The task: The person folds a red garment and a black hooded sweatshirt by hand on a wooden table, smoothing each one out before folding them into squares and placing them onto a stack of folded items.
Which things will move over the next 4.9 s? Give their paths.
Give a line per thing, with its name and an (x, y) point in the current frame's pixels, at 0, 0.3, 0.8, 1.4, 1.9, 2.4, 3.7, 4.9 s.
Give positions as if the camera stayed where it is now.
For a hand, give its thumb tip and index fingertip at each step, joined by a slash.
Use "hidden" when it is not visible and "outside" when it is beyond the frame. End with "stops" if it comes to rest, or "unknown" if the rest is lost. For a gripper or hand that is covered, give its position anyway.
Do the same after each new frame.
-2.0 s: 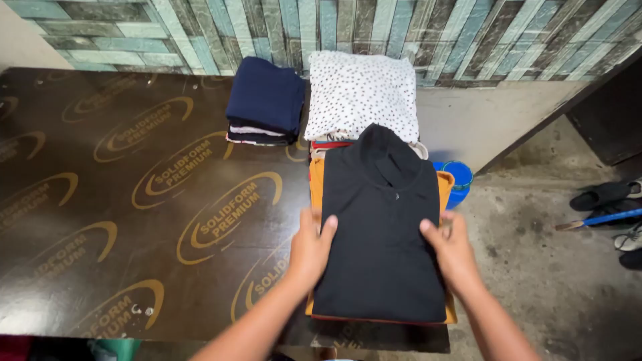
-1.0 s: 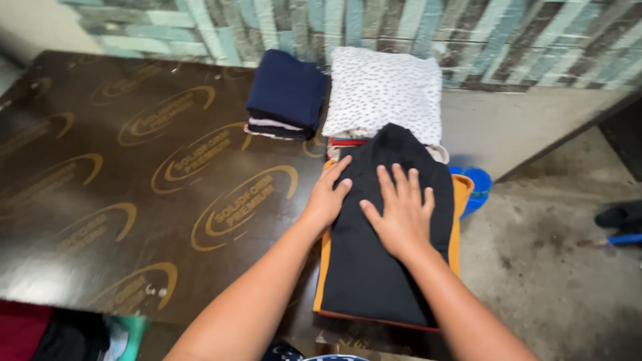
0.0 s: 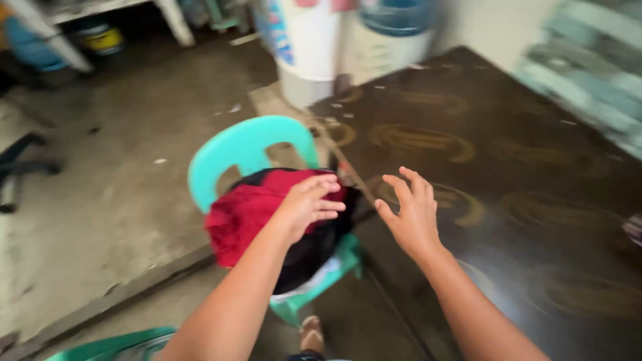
red short-sleeved top: (256, 213) (256, 213) (260, 177) (352, 152) (539, 229) (531, 261) (546, 243) (534, 261)
left hand: (325, 184)/(333, 180) (249, 173)/(256, 169) (255, 179)/(240, 157) (344, 125)/(354, 102) (540, 163)/(559, 150) (553, 294)/(552, 274) (541, 183)/(541, 200) (512, 236)/(517, 238)
right hand: (379, 205)/(388, 179) (306, 202)/(306, 192) (293, 171)/(294, 171) (344, 185)/(353, 161) (580, 279)/(598, 283) (587, 329)/(588, 336) (616, 294)/(625, 299) (615, 277)/(594, 267)

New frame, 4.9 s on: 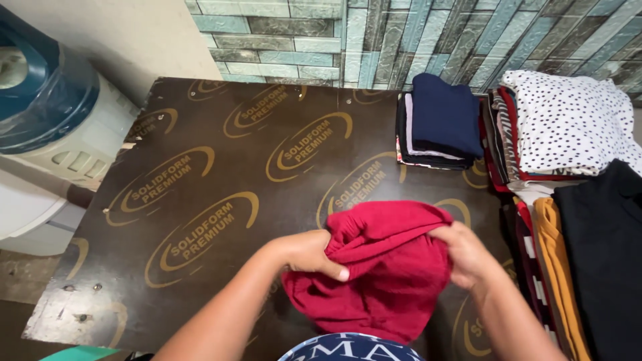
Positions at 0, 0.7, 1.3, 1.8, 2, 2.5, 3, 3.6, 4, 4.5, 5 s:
red short-sleeved top: (376, 266) (368, 263) (365, 264) (353, 232) (351, 227) (359, 240) (354, 236) (382, 249) (371, 245) (369, 248) (383, 242)
left hand: (345, 273)/(351, 258) (333, 228)/(320, 211) (328, 187)/(342, 201) (311, 210)/(295, 196) (333, 241)/(332, 217) (286, 199)/(278, 205) (343, 235)/(321, 217) (322, 216)/(336, 218) (341, 219)/(340, 211) (342, 208)/(344, 215) (312, 222)/(304, 186)
right hand: (424, 231)/(410, 225) (415, 228)/(397, 222) (411, 286)/(397, 260) (397, 236)/(418, 234) (396, 234)/(394, 218) (423, 242)/(420, 236) (418, 215)/(404, 208) (455, 229)/(449, 214) (403, 236)/(400, 230) (387, 234)/(374, 223) (498, 220)/(494, 213)

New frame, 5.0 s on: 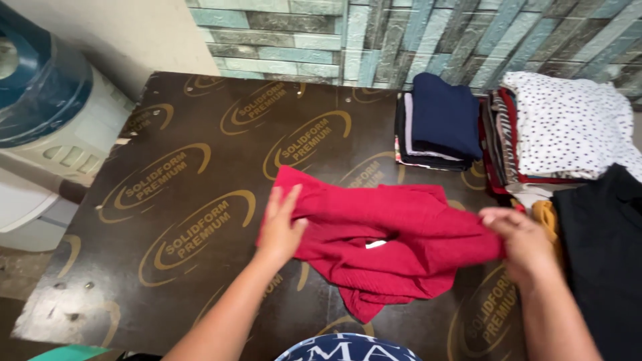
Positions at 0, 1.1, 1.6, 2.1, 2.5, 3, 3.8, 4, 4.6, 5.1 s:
red short-sleeved top: (376, 239) (315, 219) (317, 222) (322, 222) (325, 225) (323, 222) (320, 225) (315, 222) (297, 227) (287, 225)
left hand: (304, 219)/(297, 182) (326, 194)/(320, 199) (339, 204)/(339, 208) (344, 205)/(344, 207) (356, 187)/(358, 191) (356, 199)/(345, 178) (314, 204)/(313, 197) (290, 220)/(298, 216) (223, 238)/(234, 234) (180, 226)/(195, 218)
right hand: (490, 217)/(486, 211) (401, 245)/(403, 238) (421, 239)/(420, 246) (433, 237)/(432, 241) (430, 236)/(427, 239) (418, 251)/(434, 211) (393, 242)/(392, 237) (315, 299)/(314, 292) (369, 219)/(374, 214) (421, 209)/(417, 209)

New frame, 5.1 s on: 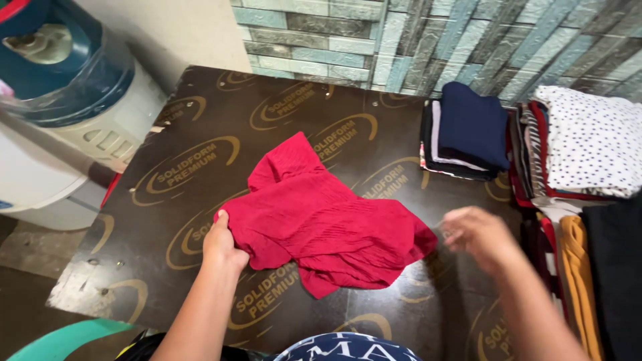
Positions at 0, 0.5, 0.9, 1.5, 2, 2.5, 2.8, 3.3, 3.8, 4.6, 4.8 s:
red short-sleeved top: (321, 221) (336, 222) (333, 219) (354, 212) (333, 223) (343, 228) (354, 122) (330, 198) (327, 197) (347, 241) (350, 232)
left hand: (223, 209)/(235, 203) (300, 215)/(297, 234) (330, 232)/(327, 232) (220, 186)/(236, 184) (245, 226)/(260, 226) (227, 160)/(247, 161) (147, 61)/(196, 58) (210, 233)/(205, 235) (202, 246)/(198, 243) (268, 267)/(263, 237) (272, 235)/(263, 212)
right hand: (456, 219)/(451, 219) (415, 228)/(405, 225) (366, 236)/(359, 229) (491, 205)/(486, 203) (392, 240)/(391, 212) (411, 196)/(404, 189) (554, 134)/(553, 123) (422, 270)/(425, 277) (435, 279)/(443, 278) (389, 284)/(396, 254) (384, 254)/(393, 229)

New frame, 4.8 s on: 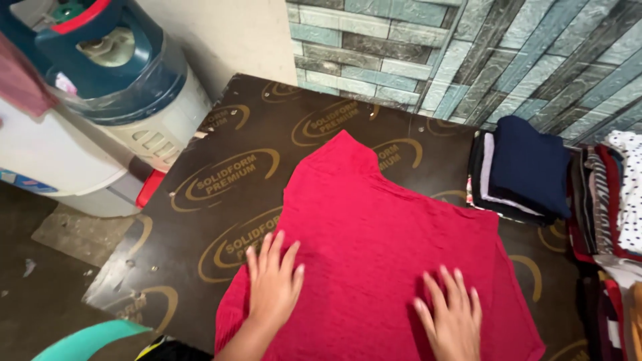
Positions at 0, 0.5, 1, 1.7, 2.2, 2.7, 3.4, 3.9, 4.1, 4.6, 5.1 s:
red short-sleeved top: (371, 263) (371, 263) (371, 263) (371, 263) (371, 263) (378, 262) (380, 253) (388, 266) (378, 266) stops
left hand: (302, 268)/(295, 243) (317, 193)/(310, 179) (351, 178)/(350, 157) (299, 263)/(295, 235) (317, 334)/(311, 299) (254, 334)/(263, 326) (258, 255)/(254, 257) (263, 279)/(259, 262) (311, 290)/(308, 262) (319, 259)/(311, 229) (315, 208)/(305, 183)
right hand: (418, 303)/(429, 276) (452, 235)/(469, 215) (411, 211)/(419, 187) (395, 307)/(403, 276) outside/(403, 341) outside (472, 339)/(480, 327) (476, 344)/(494, 331) (427, 323)/(440, 298) (420, 296)/(431, 270) (453, 245)/(466, 227)

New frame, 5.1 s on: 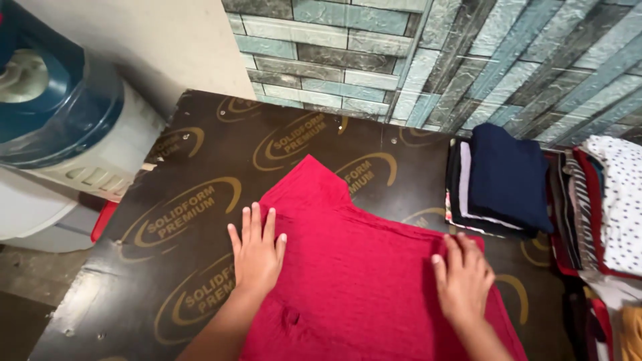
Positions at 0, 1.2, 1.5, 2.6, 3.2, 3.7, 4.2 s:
red short-sleeved top: (361, 286) (365, 311) (367, 319) (376, 323) (376, 323) (368, 321) (427, 326)
left hand: (283, 236)/(269, 209) (249, 292)/(263, 271) (257, 286)/(260, 270) (311, 269)/(309, 241) (329, 314)/(334, 280) (327, 308)/(328, 272) (389, 314)/(392, 281)
right hand: (435, 262)/(447, 240) (479, 302)/(476, 291) (475, 299)/(482, 293) (415, 295)/(431, 265) (413, 319)/(429, 289) (462, 314)/(493, 325) (545, 330)/(536, 315)

